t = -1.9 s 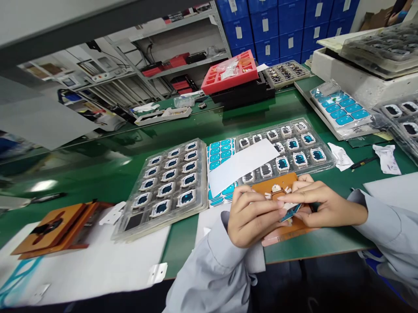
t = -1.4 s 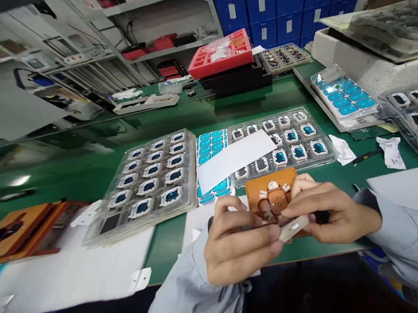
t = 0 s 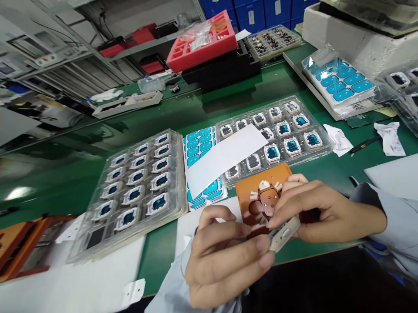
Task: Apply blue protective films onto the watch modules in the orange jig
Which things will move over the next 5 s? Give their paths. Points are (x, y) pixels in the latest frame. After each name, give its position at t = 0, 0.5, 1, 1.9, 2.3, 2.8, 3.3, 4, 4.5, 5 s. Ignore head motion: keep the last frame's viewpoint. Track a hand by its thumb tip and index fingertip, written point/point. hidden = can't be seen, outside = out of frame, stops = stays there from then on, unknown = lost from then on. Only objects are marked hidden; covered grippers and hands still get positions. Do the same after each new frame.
white watch case: (284, 234) (278, 224) (280, 224) (279, 219) (269, 229) (267, 232) (265, 231) (267, 226) stops
blue protective film: hidden (279, 226) (280, 225) (281, 221) (272, 231) (282, 236) (285, 236) (287, 222) stops
left hand: (271, 248)/(270, 239) (277, 239)/(260, 220) (277, 238)/(263, 220) (277, 237)/(261, 219) (287, 261)/(267, 240) (285, 272)/(275, 248) (277, 253)/(272, 237) (287, 249)/(276, 229) stops
right hand: (285, 229)/(269, 235) (291, 235)/(261, 211) (286, 237)/(261, 211) (283, 233)/(262, 206) (280, 238)/(273, 237) (280, 241)/(274, 229) (289, 229)/(294, 239) (277, 222)/(284, 228) (280, 222)/(284, 228) (278, 225)/(280, 228)

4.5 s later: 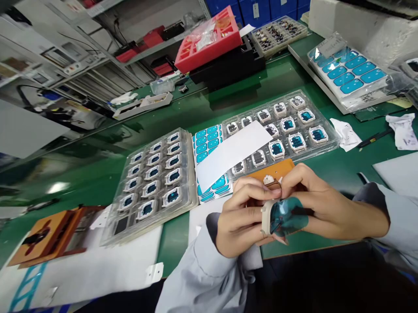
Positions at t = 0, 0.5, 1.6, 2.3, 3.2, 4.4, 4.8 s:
white watch case: (270, 217) (271, 218) (269, 221) (269, 220) (275, 218) (265, 210) (222, 173)
blue protective film: (290, 215) (291, 214) (290, 221) (290, 219) (301, 201) (390, 91) (291, 182)
left hand: (287, 240)/(279, 222) (287, 239)/(281, 221) (283, 249)/(279, 221) (290, 250)/(279, 224) (285, 251)/(274, 237) (255, 231)/(257, 226) (211, 166)/(224, 172)
right hand: (283, 214)/(286, 220) (281, 217)/(283, 220) (287, 224)/(295, 225) (285, 222)/(284, 222) (318, 189)/(322, 193) (392, 75)/(403, 82) (296, 171)/(294, 164)

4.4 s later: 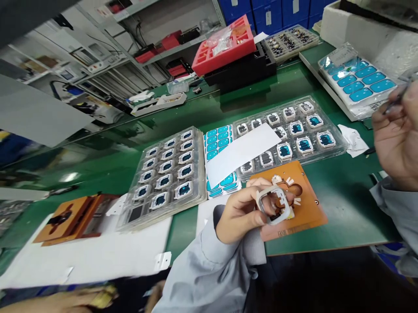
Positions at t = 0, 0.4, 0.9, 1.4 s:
white watch case: (274, 204) (234, 169) (240, 165) (248, 159)
blue protective film: (395, 102) (298, 182) (298, 166) (314, 157)
white backing paper sheet: (242, 152) (242, 152) (240, 151) (290, 148)
left hand: (267, 221)/(265, 220) (225, 163)/(235, 169) (249, 152)/(236, 148) (269, 161)/(243, 166)
right hand: (397, 88)/(408, 95) (304, 171)/(302, 165) (306, 165)/(298, 156) (316, 166)/(314, 164)

